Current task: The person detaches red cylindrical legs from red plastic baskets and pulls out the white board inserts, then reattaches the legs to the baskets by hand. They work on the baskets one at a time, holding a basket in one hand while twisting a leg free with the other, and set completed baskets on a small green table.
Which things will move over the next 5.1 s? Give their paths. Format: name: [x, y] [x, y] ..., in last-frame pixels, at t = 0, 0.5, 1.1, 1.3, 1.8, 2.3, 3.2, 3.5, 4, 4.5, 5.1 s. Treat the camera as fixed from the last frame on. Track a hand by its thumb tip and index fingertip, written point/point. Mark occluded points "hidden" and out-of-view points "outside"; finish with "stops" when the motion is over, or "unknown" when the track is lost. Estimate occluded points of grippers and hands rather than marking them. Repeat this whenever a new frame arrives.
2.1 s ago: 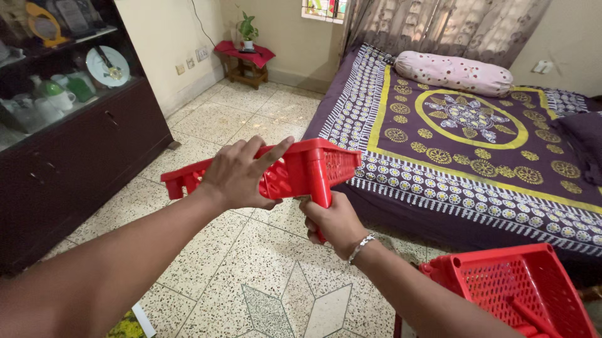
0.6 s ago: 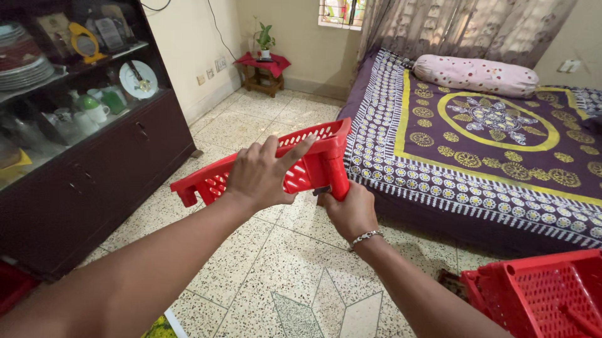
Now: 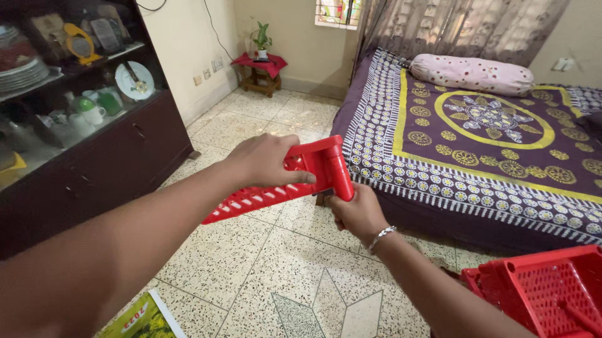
red plastic basket: [273, 183] [268, 188] [285, 189] [290, 186] [274, 184] [279, 172] [283, 202] [286, 201] [296, 198] [292, 205] [295, 195]
short red cylindrical leg: [341, 180] [330, 210] [314, 212] [316, 211] [330, 195] [328, 195] [329, 220] [325, 212] [322, 206] [326, 200] [327, 202]
left hand: [312, 184]/[289, 159] [309, 135]/[288, 164] [293, 150]/[284, 171] [295, 151]/[287, 170] [311, 145]/[302, 164] [311, 145]/[297, 171] [324, 159]/[305, 168] [319, 161]/[299, 171] [319, 164]/[299, 178] [323, 166]/[303, 176] [325, 162]/[304, 174]
right hand: [328, 200]/[329, 196] [316, 204]/[312, 209] [297, 227]/[305, 228] [299, 224]/[306, 228] [318, 211]/[322, 221] [320, 212]/[326, 210] [319, 209]/[315, 222] [306, 214]/[316, 219] [310, 215]/[318, 226] [319, 208]/[334, 211] [315, 220]/[330, 226]

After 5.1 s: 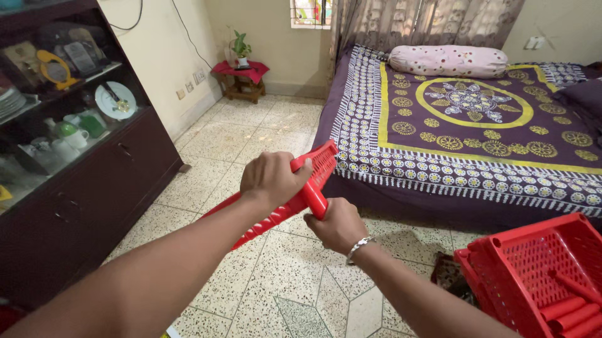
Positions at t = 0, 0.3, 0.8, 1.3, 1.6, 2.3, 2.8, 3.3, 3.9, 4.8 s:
red plastic basket: [282, 197] [287, 206] [299, 200] [309, 205] [325, 197] [322, 184] [332, 177] [328, 183] [340, 187] [337, 193]
short red cylindrical leg: [315, 201] [319, 213] [325, 225] [340, 226] [340, 232] [362, 208] [374, 198] [374, 192] [379, 215] [376, 149]
left hand: [309, 162]/[289, 176] [311, 168]/[292, 178] [323, 174]/[304, 183] [337, 178]/[315, 184] [341, 175]/[316, 182] [361, 165]/[338, 172] [369, 160]/[346, 170] [366, 152]/[342, 162] [371, 158]/[345, 174] [355, 188]/[329, 193]
right hand: [306, 219]/[321, 223] [306, 233]/[315, 236] [314, 246]/[319, 239] [338, 243]/[346, 246] [333, 248]/[338, 248] [348, 227]/[355, 234] [365, 212]/[371, 210] [362, 211]/[368, 215] [382, 232]/[390, 234] [400, 151]/[392, 149]

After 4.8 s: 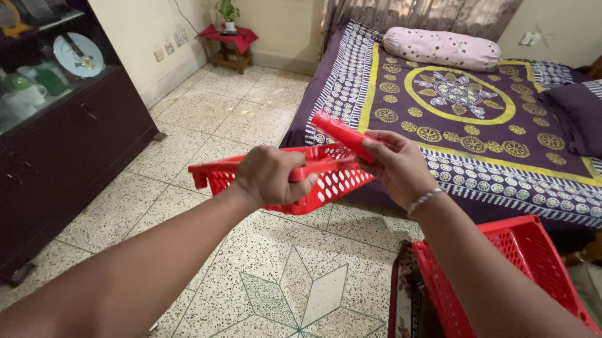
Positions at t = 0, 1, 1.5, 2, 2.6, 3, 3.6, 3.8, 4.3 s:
red plastic basket: [296, 178] [315, 180] [363, 209] [475, 240] outside outside outside outside outside
short red cylindrical leg: [343, 136] outside stops
left hand: [314, 175]/[289, 178] [277, 210]/[219, 190] [320, 240]/[316, 234] [422, 263]/[404, 241] [487, 320]/[469, 321] outside outside outside outside
right hand: [368, 140]/[362, 136] [363, 218]/[350, 220] [403, 257]/[402, 253] [470, 329]/[479, 316] outside outside outside outside outside

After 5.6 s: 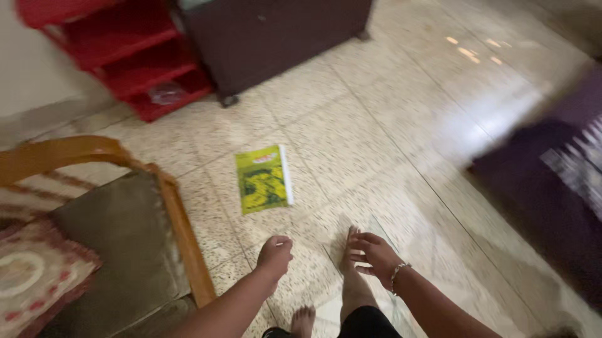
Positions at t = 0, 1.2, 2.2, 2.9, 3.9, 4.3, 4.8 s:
yellow-green flower calendar sheet with white back: [263, 178] [263, 178] [286, 179] [298, 130] [545, 178] outside outside
left hand: [291, 243]/[291, 242] [258, 202]/[256, 201] [273, 212]/[266, 209] [270, 165]/[268, 158] [519, 218]/[534, 214] outside outside
right hand: [357, 242]/[350, 239] [298, 182]/[297, 183] [285, 196]/[302, 198] [338, 148]/[336, 154] [482, 224]/[512, 233] outside outside

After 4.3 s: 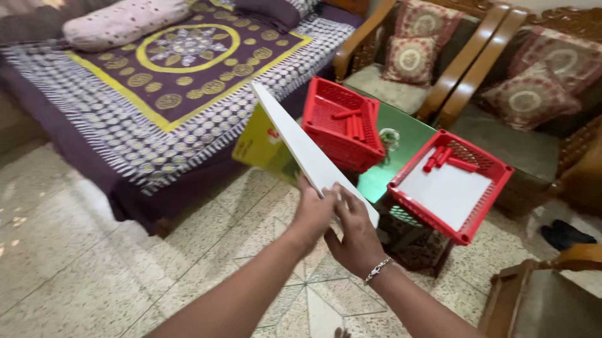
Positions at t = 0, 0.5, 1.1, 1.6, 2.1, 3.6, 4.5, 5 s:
yellow-green flower calendar sheet with white back: [296, 155] [349, 104] [316, 140] [322, 119] [322, 77] [331, 100] [340, 119] [334, 117]
bunch of long red tubes: [353, 124] [353, 124] [353, 124] [353, 124] [353, 124] [366, 134] [343, 131] [356, 130]
red plastic basket: [343, 120] [343, 120] [343, 120] [343, 120] [343, 120] [343, 120] [343, 120] [343, 136]
left hand: [337, 187]/[315, 172] [310, 117]/[307, 111] [292, 143]/[285, 128] [293, 129]/[287, 113] [298, 105]/[291, 87] [302, 136]/[304, 111] [320, 157]/[313, 133] [312, 184]/[298, 177]
right hand: [330, 231]/[328, 192] [367, 174]/[379, 152] [353, 187]/[361, 179] [355, 168]/[362, 165] [344, 154]/[342, 145] [359, 180]/[376, 176] [351, 177]/[359, 179] [395, 213]/[406, 209]

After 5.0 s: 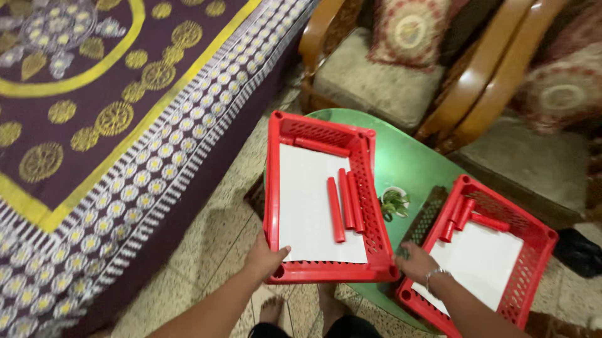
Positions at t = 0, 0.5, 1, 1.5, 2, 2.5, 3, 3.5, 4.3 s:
red plastic basket: [478, 258] [478, 258] [478, 258] [478, 258] [478, 258] [478, 258] [478, 258] [478, 258] [460, 241]
left hand: [288, 248]/[269, 229] [284, 234]/[269, 216] [323, 254]/[305, 227] [356, 319]/[355, 306] [329, 323]/[327, 309] outside/[281, 331] [296, 332]/[294, 322] [347, 311]/[339, 299] [416, 335]/[399, 319]
right hand: [391, 256]/[402, 243] [371, 313]/[380, 293] [391, 336]/[401, 316] outside outside outside/[406, 334] [423, 328]/[426, 314] [446, 286]/[454, 271] [447, 301]/[456, 289]

